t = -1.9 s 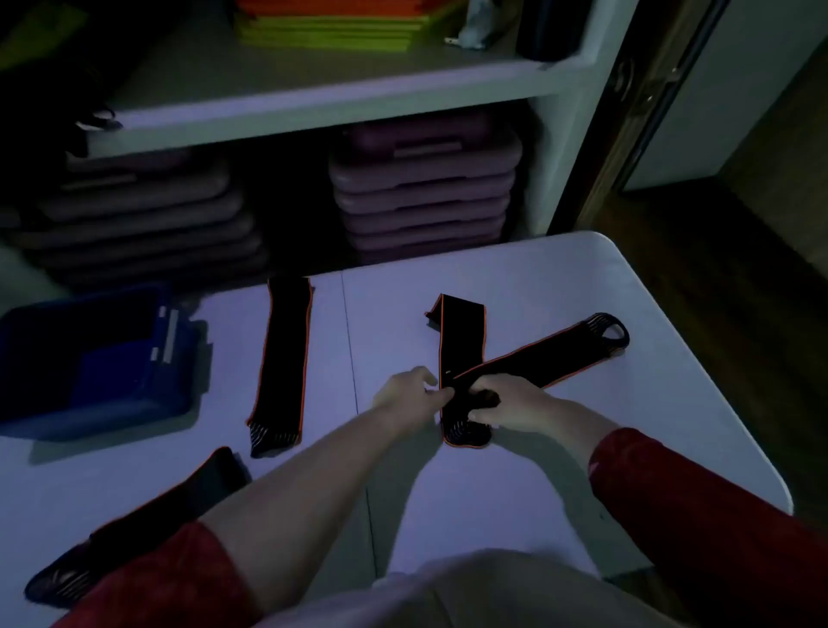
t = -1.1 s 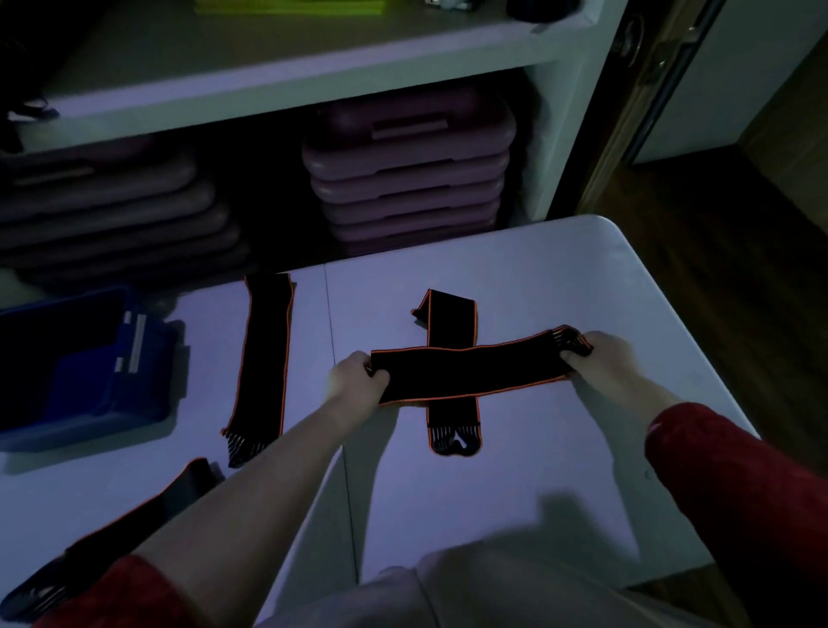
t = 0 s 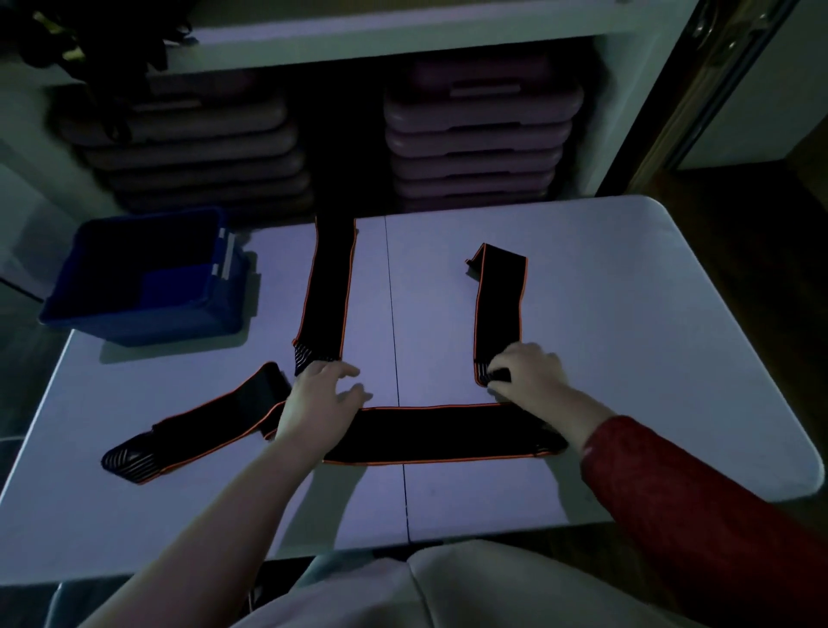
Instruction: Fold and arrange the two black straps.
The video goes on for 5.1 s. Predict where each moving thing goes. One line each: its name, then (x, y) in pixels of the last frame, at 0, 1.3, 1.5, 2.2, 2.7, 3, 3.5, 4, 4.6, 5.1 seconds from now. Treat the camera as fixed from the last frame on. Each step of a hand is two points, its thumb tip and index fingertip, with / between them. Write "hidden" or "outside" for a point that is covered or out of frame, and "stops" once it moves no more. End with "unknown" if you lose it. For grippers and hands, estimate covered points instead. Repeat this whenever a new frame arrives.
black strap with orange edges: (440, 434) (440, 434) (440, 434) (440, 434) (464, 317) (482, 277) (504, 294) (513, 319) (513, 316) (520, 312)
black strap with orange edges: (499, 311) (484, 288) (454, 355) (438, 424) (451, 327) (465, 315) (485, 317) (488, 340) (488, 356) (492, 344)
left hand: (359, 384)/(356, 370) (420, 296)/(393, 306) (364, 379)/(348, 384) (353, 424)/(327, 416) (387, 335)/(366, 334) (435, 349)/(416, 343) (473, 361)/(453, 362) (473, 367)/(458, 371) (498, 287)/(493, 281) (488, 357)/(486, 336)
right hand: (491, 385)/(490, 367) (655, 220)/(648, 221) (589, 326)/(587, 330) (524, 417)/(547, 399) (526, 274)/(527, 265) (497, 245)/(495, 208) (505, 353)/(509, 337) (518, 371)/(524, 367) (513, 288)/(515, 285) (528, 352)/(520, 340)

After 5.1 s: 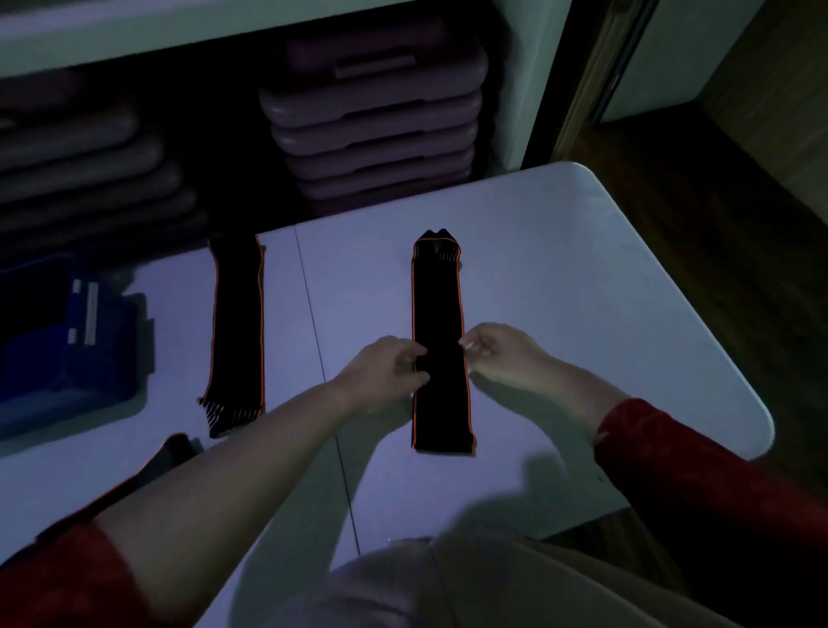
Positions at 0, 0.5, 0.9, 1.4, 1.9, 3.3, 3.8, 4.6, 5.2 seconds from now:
black strap with orange edges: (440, 343) (439, 359) (442, 361) (440, 355) (433, 346) (414, 325) (427, 321) (400, 347) (107, 456)
black strap with orange edges: (440, 343) (440, 345) (439, 344) (437, 341) (435, 339) (417, 327) (430, 325) (404, 347) (130, 447)
left hand: (427, 377)/(423, 350) (424, 459)/(429, 426) (426, 444)/(430, 430) (430, 426)/(435, 399) (431, 403)/(429, 386) (416, 384)/(416, 344) (411, 362)/(408, 315) (390, 348)/(385, 334) (76, 452)/(84, 452)
right hand: (470, 361)/(460, 349) (464, 458)/(454, 426) (470, 444)/(455, 407) (468, 419)/(460, 400) (458, 407)/(456, 391) (447, 358)/(445, 335) (433, 324)/(460, 338) (413, 356)/(412, 343) (114, 447)/(126, 414)

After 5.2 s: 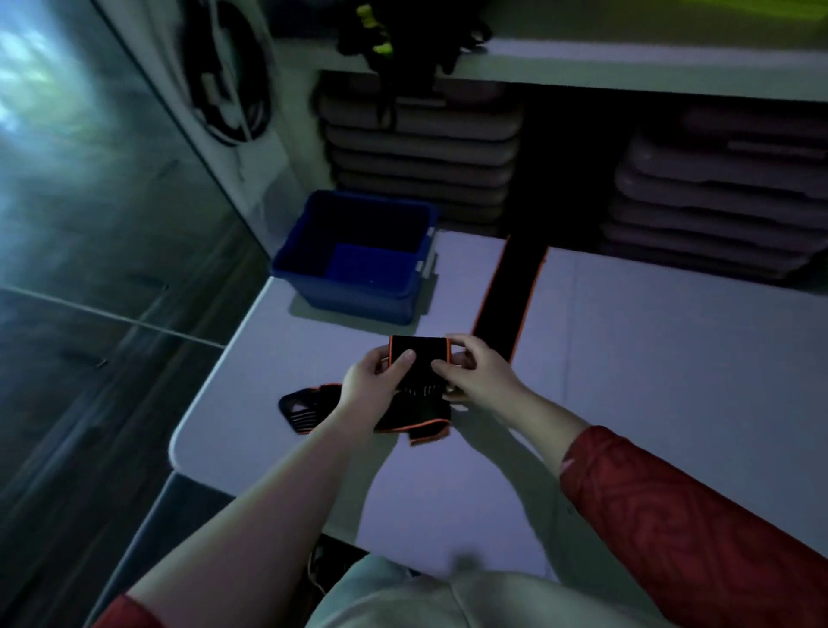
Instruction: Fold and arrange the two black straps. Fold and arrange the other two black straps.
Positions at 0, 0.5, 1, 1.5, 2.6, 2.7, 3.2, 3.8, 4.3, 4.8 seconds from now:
black strap with orange edges: (419, 365) (318, 341) (321, 334) (314, 336) stops
black strap with orange edges: (419, 365) (318, 341) (321, 334) (314, 336) stops
black strap with orange edges: (330, 407) (330, 407) (376, 407) (400, 402) (532, 447) (521, 450) stops
black strap with orange edges: (510, 298) (510, 298) (510, 298) (510, 298) (510, 298) (510, 298) (529, 296) (492, 316) (524, 400) (537, 437)
left hand: (411, 352)/(405, 353) (299, 321)/(298, 326) (298, 319)/(293, 305) (356, 426)/(363, 397) (450, 399)/(447, 387) (466, 388)/(454, 358) (536, 331)/(533, 328) (456, 272)/(469, 270) (414, 375)/(427, 371) (438, 420)/(421, 407)
right hand: (433, 362)/(440, 343) (354, 337)/(352, 334) (412, 382)/(438, 360) (459, 418)/(454, 391) (675, 458)/(666, 441) (658, 441)/(653, 424) (630, 400)/(627, 385) (538, 377)/(543, 367) (643, 458)/(626, 442) (636, 490)/(655, 473)

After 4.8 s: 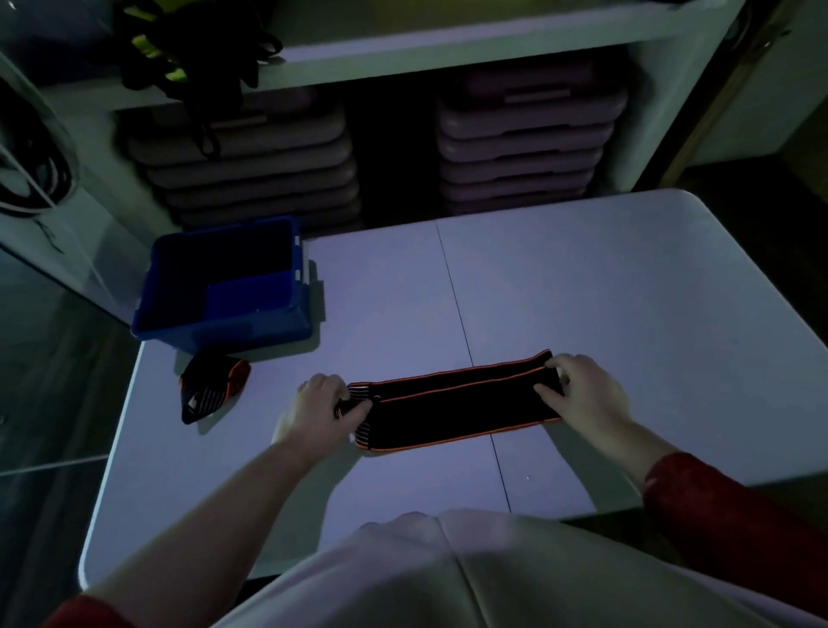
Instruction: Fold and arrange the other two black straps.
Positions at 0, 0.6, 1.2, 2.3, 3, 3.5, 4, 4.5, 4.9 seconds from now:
black strap with orange edges: (459, 418) (458, 404) (468, 364) (497, 288) (497, 314) stops
black strap with orange edges: (455, 383) (456, 391) (468, 358) (498, 288) (498, 314) stops
left hand: (365, 406)/(346, 403) (364, 390)/(348, 393) (376, 342)/(370, 323) (510, 325)/(507, 312) (518, 403)/(500, 360) (482, 347)/(459, 331) (477, 285)/(476, 290) (478, 294)/(475, 290) (515, 410)/(492, 374)
right hand: (539, 386)/(548, 368) (544, 369)/(563, 381) (544, 345)/(552, 347) (539, 336)/(546, 333) (539, 383)/(532, 382) (558, 355)/(568, 353) (506, 290)/(505, 285) (532, 298)/(521, 285) (533, 411)/(517, 377)

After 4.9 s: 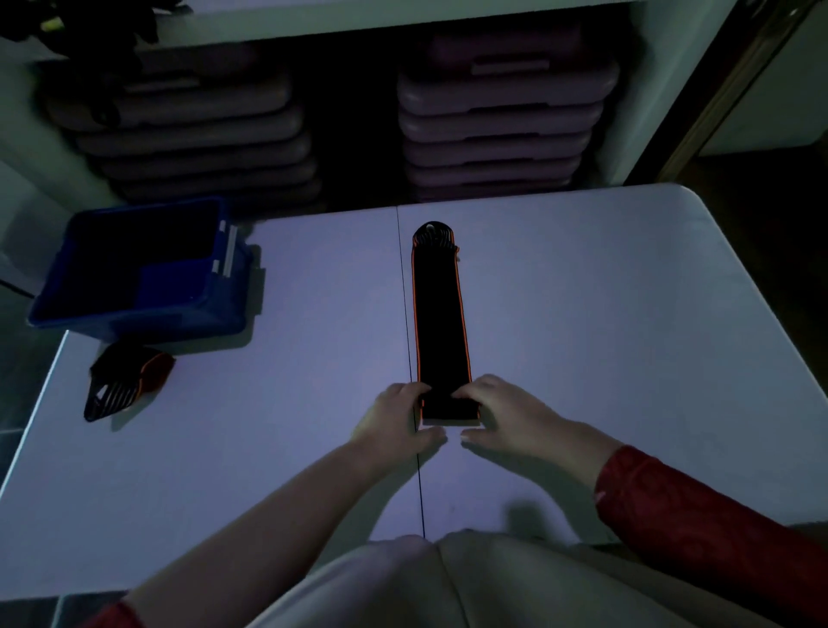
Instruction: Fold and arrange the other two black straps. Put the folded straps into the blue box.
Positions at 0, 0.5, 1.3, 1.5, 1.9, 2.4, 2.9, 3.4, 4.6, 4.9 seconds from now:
black strap with orange edges: (441, 324) (438, 327) (437, 317) (438, 310) (438, 302) (430, 296) (432, 297) (426, 289) (187, 247) (111, 234)
black strap with orange edges: (441, 324) (438, 327) (437, 317) (438, 310) (438, 302) (430, 296) (432, 297) (426, 289) (187, 247) (111, 234)
left hand: (442, 433)/(427, 388) (431, 410)/(423, 405) (442, 407)/(431, 375) (429, 377)/(429, 359) (431, 353)/(424, 337) (431, 329)/(420, 330) (429, 343)/(424, 309) (427, 307)/(411, 283) (137, 264)/(150, 255) (32, 258)/(34, 242)
right hand: (460, 437)/(452, 395) (458, 409)/(455, 391) (460, 396)/(453, 369) (457, 371)/(451, 359) (456, 371)/(450, 338) (455, 341)/(447, 310) (452, 338)/(441, 313) (437, 305)/(436, 279) (164, 248)/(176, 221) (93, 237)/(106, 204)

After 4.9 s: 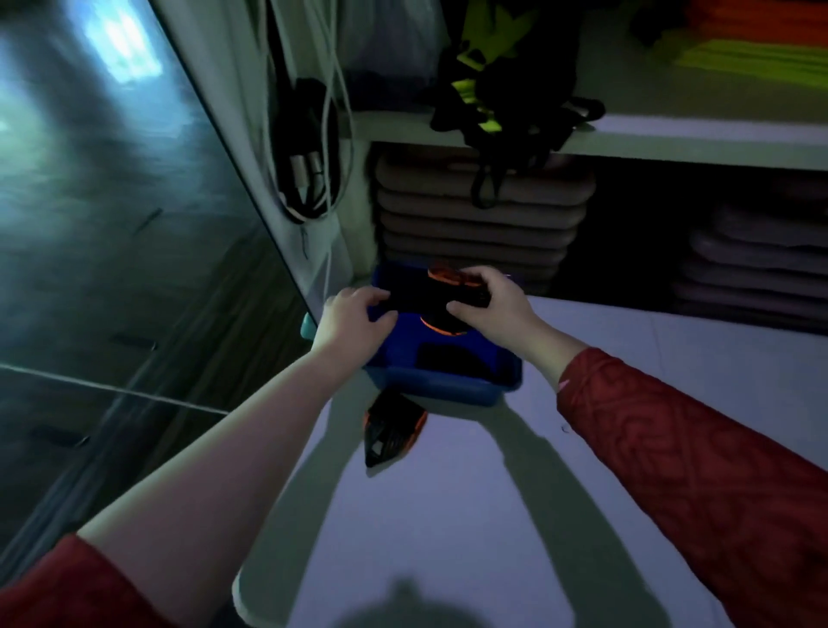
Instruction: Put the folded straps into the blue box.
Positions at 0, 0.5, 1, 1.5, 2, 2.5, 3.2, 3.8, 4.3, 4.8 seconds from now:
black strap with orange edges: (393, 427) (393, 427) (393, 427) (393, 427) (372, 421) (396, 393) (421, 351) (403, 354) (393, 355) (452, 427)
black strap with orange edges: (393, 427) (393, 427) (393, 427) (393, 427) (372, 421) (396, 393) (421, 351) (403, 354) (393, 355) (452, 427)
black strap with orange edges: (448, 300) (413, 321) (400, 318) (411, 322) stops
black strap with orange edges: (448, 300) (413, 321) (400, 318) (411, 322) stops
blue plastic box: (442, 339) (442, 339) (442, 339) (442, 339) (442, 339) (442, 339) (442, 339) (442, 339) (438, 330) (508, 406)
left hand: (392, 311)/(384, 294) (373, 306)/(378, 290) (375, 305)/(373, 285) (372, 301)/(369, 297) (367, 331)/(366, 305) (369, 312)/(365, 314) (371, 315)/(364, 297) (371, 315)/(364, 301) (372, 322)/(364, 306) (422, 388)/(412, 366)
right hand: (449, 306)/(459, 276) (422, 328)/(407, 318) (415, 334)/(402, 325) (418, 332)/(416, 321) (403, 433)/(371, 403) (394, 406)/(386, 362) (416, 359)/(427, 336) (405, 368)/(419, 343) (400, 373)/(412, 339) (504, 423)/(505, 396)

